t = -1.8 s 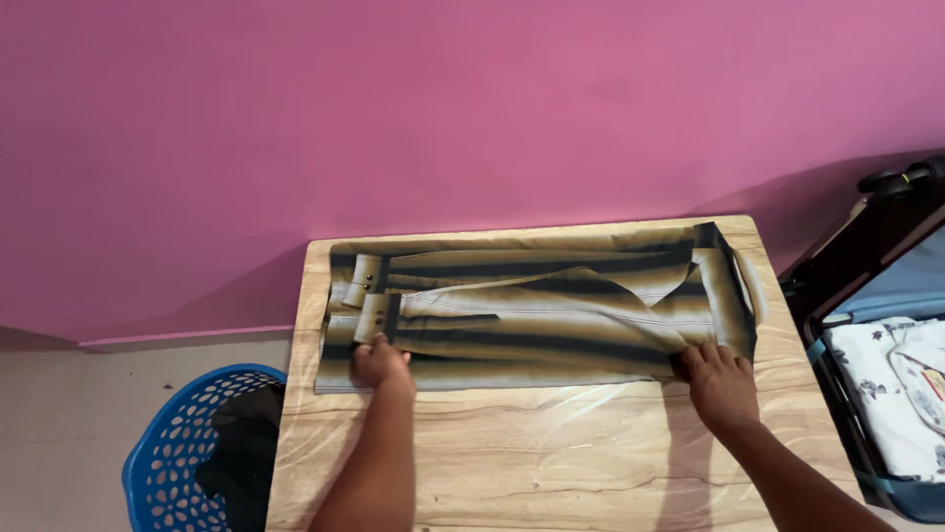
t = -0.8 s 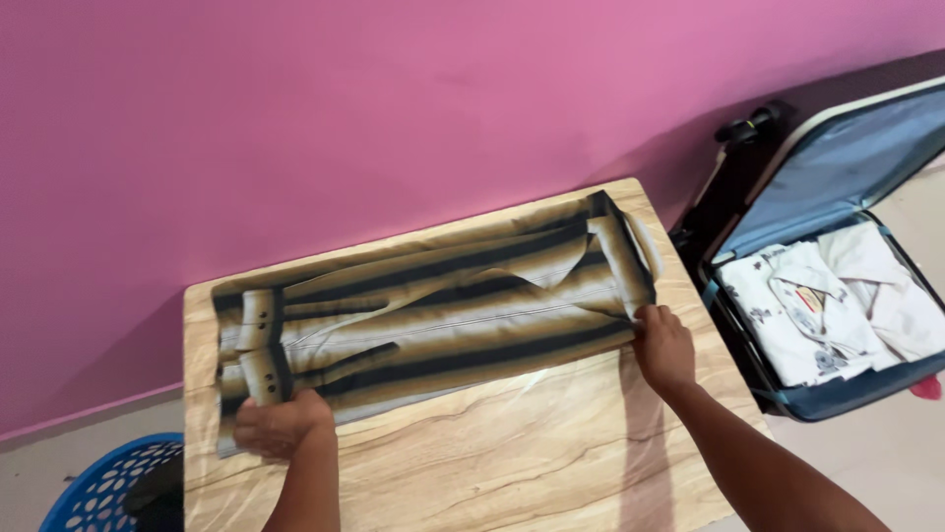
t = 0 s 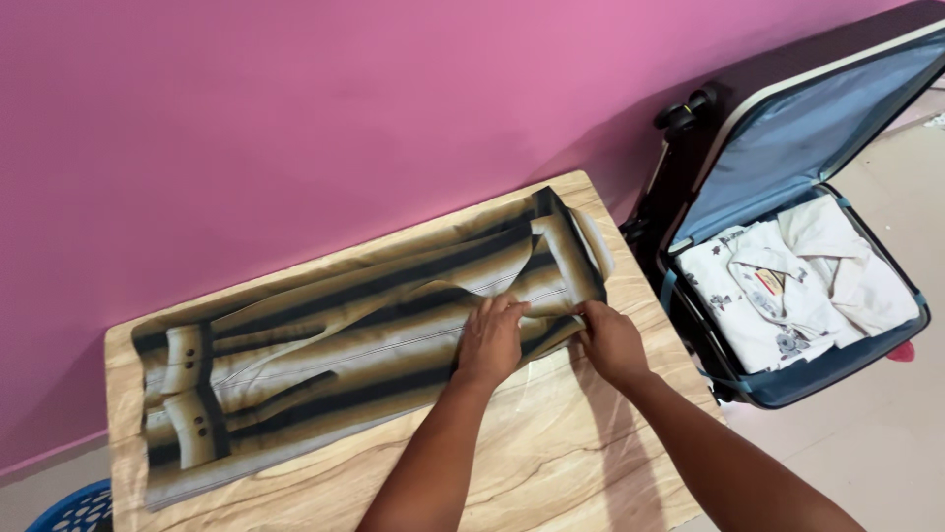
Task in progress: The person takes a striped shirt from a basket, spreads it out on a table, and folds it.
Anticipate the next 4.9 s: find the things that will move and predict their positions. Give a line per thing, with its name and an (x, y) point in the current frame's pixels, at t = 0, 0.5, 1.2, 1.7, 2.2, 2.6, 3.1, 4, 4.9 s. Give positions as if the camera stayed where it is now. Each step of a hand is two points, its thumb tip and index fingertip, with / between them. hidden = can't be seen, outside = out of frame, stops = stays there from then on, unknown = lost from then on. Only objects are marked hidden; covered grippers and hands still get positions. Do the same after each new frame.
left hand: (519, 325)/(528, 308) (505, 295)/(511, 297) (511, 289)/(501, 268) (494, 284)/(489, 282) (467, 309)/(450, 291) (460, 312)/(416, 288) (433, 266)/(429, 269) (447, 324)/(423, 290) (305, 373)/(271, 341)
right hand: (581, 330)/(579, 311) (585, 330)/(584, 315) (600, 320)/(594, 301) (594, 306)/(598, 299) (562, 323)/(553, 300) (516, 338)/(525, 300) (525, 305)/(533, 303) (480, 331)/(491, 291) (410, 338)/(428, 295)

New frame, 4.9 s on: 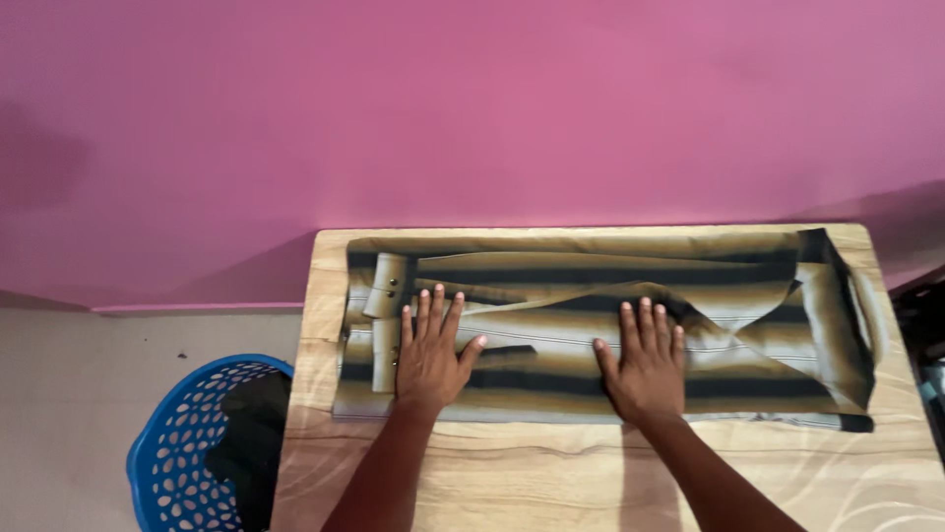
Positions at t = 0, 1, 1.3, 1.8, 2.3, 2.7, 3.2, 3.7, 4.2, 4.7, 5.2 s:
striped shirt: (594, 330) (594, 330) (594, 330) (594, 330) (594, 330) (594, 330) (594, 330) (579, 343) (585, 342) (623, 362) (644, 353)
left hand: (483, 337)/(457, 292) (471, 337)/(451, 288) (471, 338)/(453, 285) (470, 336)/(450, 287) (465, 336)/(452, 290) (459, 344)/(447, 297) (391, 310)/(371, 284) (375, 293)/(344, 288) (384, 287)/(351, 264) (451, 274)/(426, 240) (565, 311)/(533, 276)
right hand: (597, 342)/(626, 302) (599, 332)/(638, 296) (632, 320)/(679, 295) (549, 335)/(582, 297) (476, 335)/(498, 298) (471, 343)/(493, 303) (433, 358)/(451, 327) (325, 444)/(351, 373) (363, 410)/(364, 394) (409, 433)/(423, 382) (530, 441)/(546, 410)

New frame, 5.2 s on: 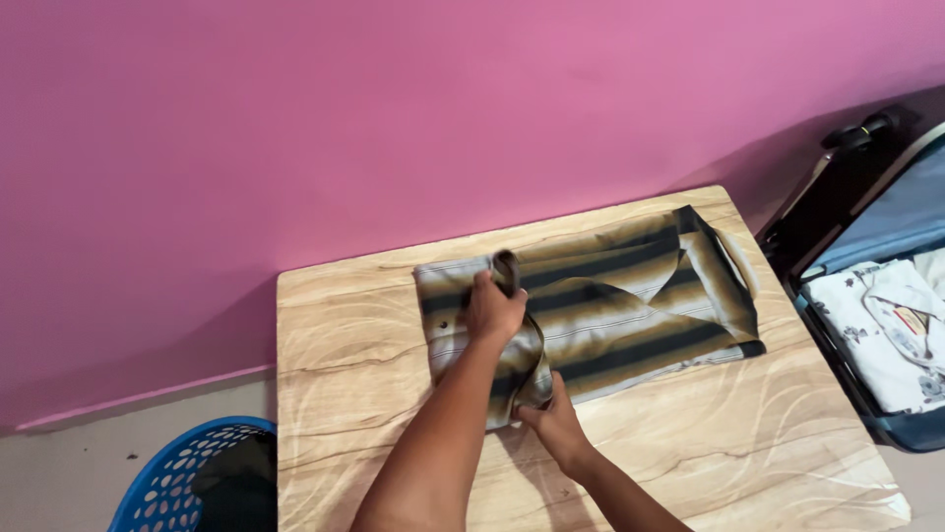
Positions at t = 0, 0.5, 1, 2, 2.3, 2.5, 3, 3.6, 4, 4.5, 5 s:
striped shirt: (588, 315) (585, 316) (579, 323) (620, 302) (638, 295) (628, 299) (632, 299) (614, 306) (617, 292) (617, 292) (605, 296)
left hand: (518, 295)/(486, 274) (463, 324)/(441, 306) (440, 333)/(414, 338) (533, 270)/(507, 271) (605, 263)/(574, 259) (621, 276)/(587, 267) (630, 316)/(614, 286) (621, 328)/(588, 292) (618, 328)/(581, 290) (613, 327)/(578, 290) (635, 308)/(609, 271)
right hand: (516, 407)/(523, 380) (537, 376)/(550, 354) (490, 401)/(503, 354) (551, 350)/(554, 317) (626, 336)/(621, 304) (634, 342)/(631, 309) (647, 338)/(646, 308) (608, 290)/(615, 287) (616, 284)/(621, 260) (677, 263)/(700, 235) (687, 264)/(691, 266)

